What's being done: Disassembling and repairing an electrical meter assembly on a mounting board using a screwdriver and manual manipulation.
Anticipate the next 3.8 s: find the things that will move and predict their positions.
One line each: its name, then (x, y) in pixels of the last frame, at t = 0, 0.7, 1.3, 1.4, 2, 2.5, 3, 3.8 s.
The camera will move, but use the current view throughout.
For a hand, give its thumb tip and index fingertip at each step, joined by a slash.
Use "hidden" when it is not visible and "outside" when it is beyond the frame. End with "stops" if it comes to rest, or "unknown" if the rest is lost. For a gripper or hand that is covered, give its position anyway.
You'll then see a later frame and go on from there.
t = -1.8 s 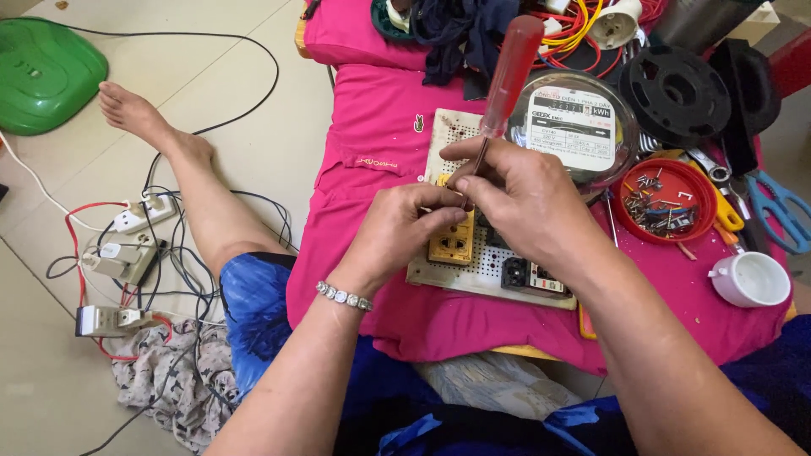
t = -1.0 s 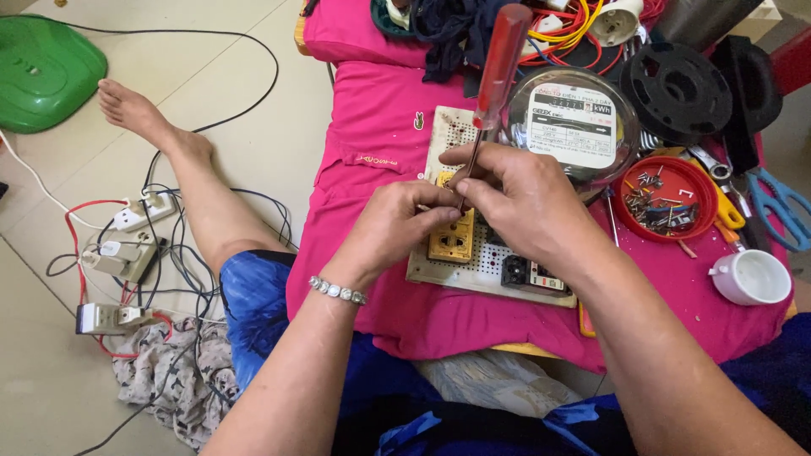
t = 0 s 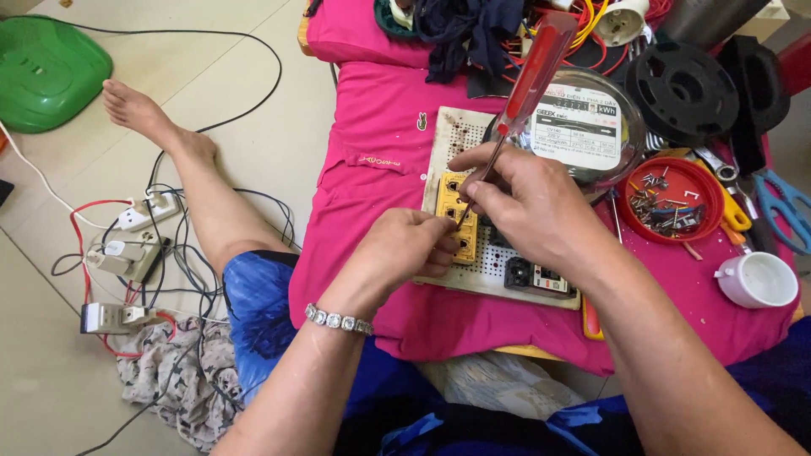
red-handled screwdriver: (512, 117) (530, 109) (571, 101) (574, 94) (527, 111) (589, 88) outside (803, 190)
yellow socket cover: (456, 215) (459, 220) (451, 207) (452, 201) (473, 161) (521, 130) (711, 180) (696, 161)
left hand: (445, 223)/(455, 246) (432, 209)/(450, 219) (465, 252)/(423, 201) (459, 238)/(426, 208) (434, 189)/(458, 187) (504, 186)/(500, 150) (651, 193)/(678, 197) (683, 173)/(665, 169)
right hand: (476, 187)/(457, 168) (488, 183)/(467, 162) (512, 178)/(490, 155) (530, 179)/(500, 161) (498, 186)/(496, 175) (538, 152)/(542, 155) (745, 210)/(747, 205) (749, 207)/(743, 202)

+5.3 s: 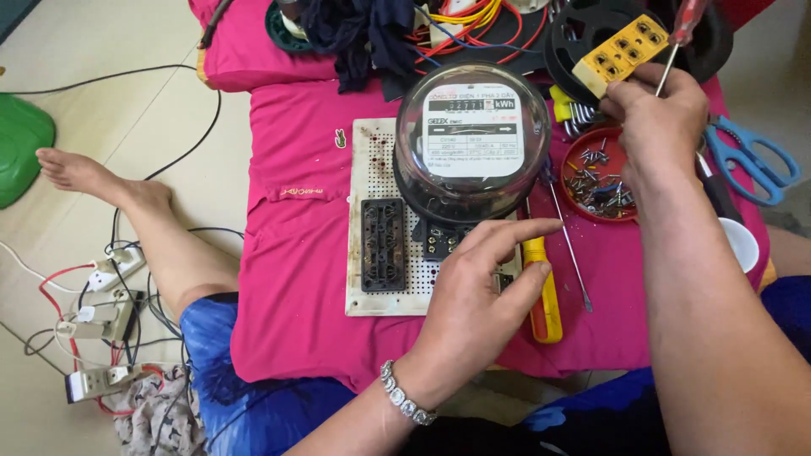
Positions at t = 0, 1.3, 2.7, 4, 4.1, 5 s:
red-handled screwdriver: (679, 41) (708, 83) (422, 186) (537, 242) stops
yellow socket cover: (621, 54) (604, 62) stops
yellow and red screwdriver: (533, 247) (533, 247) (533, 247) (533, 247) (540, 260) (585, 247)
left hand: (538, 275)/(557, 230) (331, 249)/(341, 235) (394, 289)/(371, 240) (387, 278)/(378, 245) (387, 279)/(380, 245) (393, 280)/(388, 245)
right hand: (622, 86)/(638, 69) (708, 92)/(658, 89) (410, 228)/(397, 209) (531, 239)/(569, 239) (534, 238)/(570, 241) (572, 242)/(578, 192)

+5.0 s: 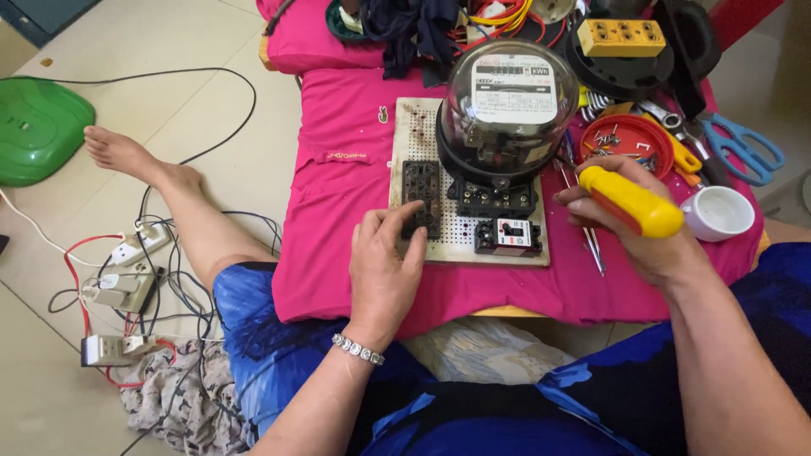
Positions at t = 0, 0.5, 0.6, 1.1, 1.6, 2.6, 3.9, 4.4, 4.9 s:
yellow and red screwdriver: (598, 181) (651, 77) (630, 73) (466, 129) (437, 128) (419, 150) (428, 97) (434, 97) (419, 99)
left hand: (421, 236)/(418, 204) (424, 237)/(420, 206) (422, 238)/(420, 208) (423, 250)/(408, 205) (421, 250)/(405, 208) (421, 252)/(406, 208) (439, 229)/(438, 215) (442, 217)/(443, 196) (441, 217)/(436, 200)
right hand: (579, 207)/(584, 166) (623, 101)/(622, 77) (606, 96)/(602, 69) (465, 147)/(471, 112) (454, 150)/(458, 112) (439, 177)/(433, 158) (420, 90)/(436, 84) (412, 115)/(423, 114) (385, 121)/(448, 105)

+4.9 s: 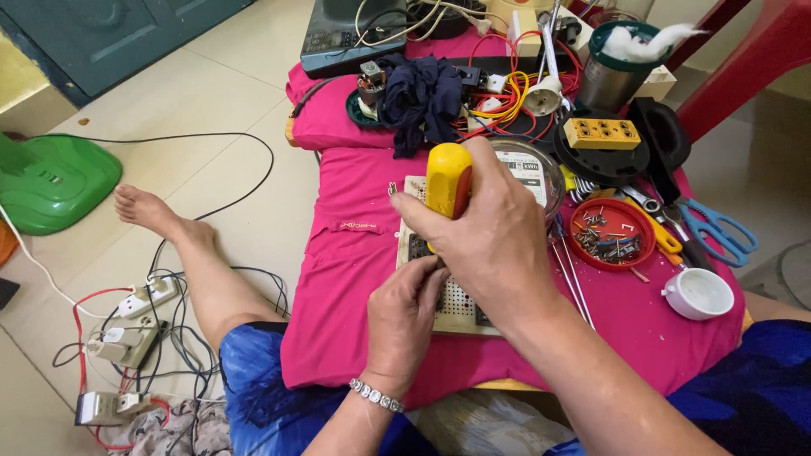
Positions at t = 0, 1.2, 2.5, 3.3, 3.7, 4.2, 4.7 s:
yellow and red screwdriver: (442, 209) (425, 228) (432, 223) (434, 225) (427, 228) (423, 233) (432, 220)
left hand: (443, 277)/(440, 261) (437, 278)/(430, 263) (442, 273)/(446, 267) (439, 281)/(436, 273) (436, 283)/(428, 275) (433, 279)/(437, 268) (441, 274)/(439, 264)
right hand: (401, 197)/(455, 186) (417, 249)/(413, 210) (430, 238)/(427, 226) (423, 245)/(441, 221) (420, 248)/(424, 205) (424, 253)/(409, 231) (431, 245)/(421, 211)

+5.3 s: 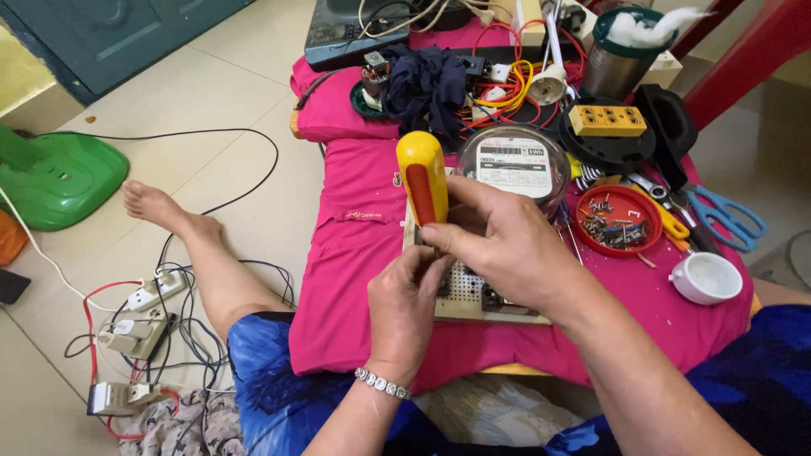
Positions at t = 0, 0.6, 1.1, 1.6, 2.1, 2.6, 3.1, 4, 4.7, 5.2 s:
yellow and red screwdriver: (432, 215) (431, 213) (451, 222) (437, 219) (483, 209) (613, 185) (595, 220) (613, 247) (557, 249) (556, 265)
mounting board with electric meter: (488, 225) (488, 225) (488, 225) (488, 225) (488, 225) (491, 225) (492, 216) (496, 168) (483, 153) (473, 155)
left hand: (446, 263)/(440, 261) (442, 266)/(432, 264) (451, 271)/(448, 252) (446, 266)/(442, 254) (405, 282)/(364, 261) (407, 271)/(396, 276) (408, 252)/(415, 271) (421, 164)/(416, 136) (426, 139)/(428, 107) (412, 143)/(419, 105)
right hand: (437, 238)/(422, 190) (433, 234)/(424, 182) (443, 242)/(428, 192) (433, 241)/(426, 202) (484, 202)/(484, 172) (615, 152)/(620, 123) (593, 154)/(585, 170) (623, 175)/(591, 187) (572, 196)/(537, 212) (561, 209)/(543, 224)

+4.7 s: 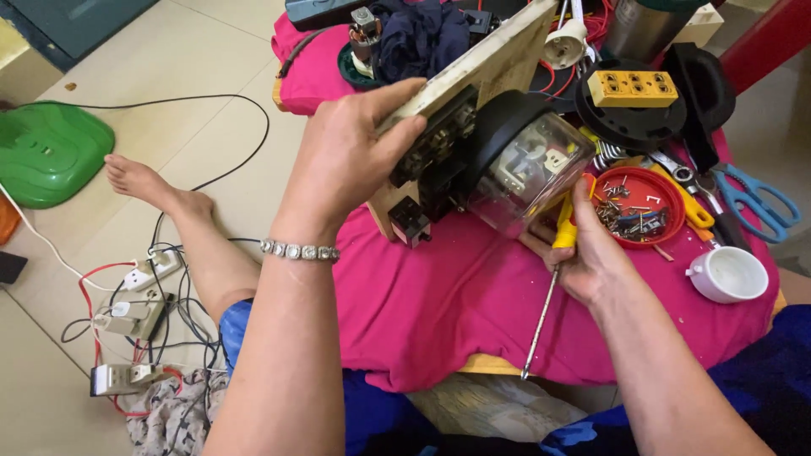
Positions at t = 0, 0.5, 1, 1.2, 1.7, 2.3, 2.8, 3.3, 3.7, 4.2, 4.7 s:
yellow and red screwdriver: (565, 238) (564, 256) (559, 249) (567, 255) (512, 260) (486, 303) (474, 276) stops
mounting board with electric meter: (479, 139) (468, 143) (478, 153) (474, 158) (470, 156) (469, 155) (470, 153) stops
left hand: (411, 126)/(414, 86) (396, 130)/(403, 83) (382, 152)/(375, 136) (368, 129)/(367, 124) (355, 115)/(368, 105) (358, 108)/(374, 127) (360, 107)/(377, 127) (359, 108)/(378, 118) (362, 107)/(378, 120) stops
right hand: (584, 181)/(544, 196) (572, 195)/(550, 210) (576, 189)/(563, 205) (587, 202)/(565, 230) (562, 349)/(523, 228) (499, 365)/(489, 271) (488, 339)/(478, 261) (503, 321)/(468, 260) (490, 314)/(457, 261) (486, 296)/(471, 250) (480, 303)/(475, 261)

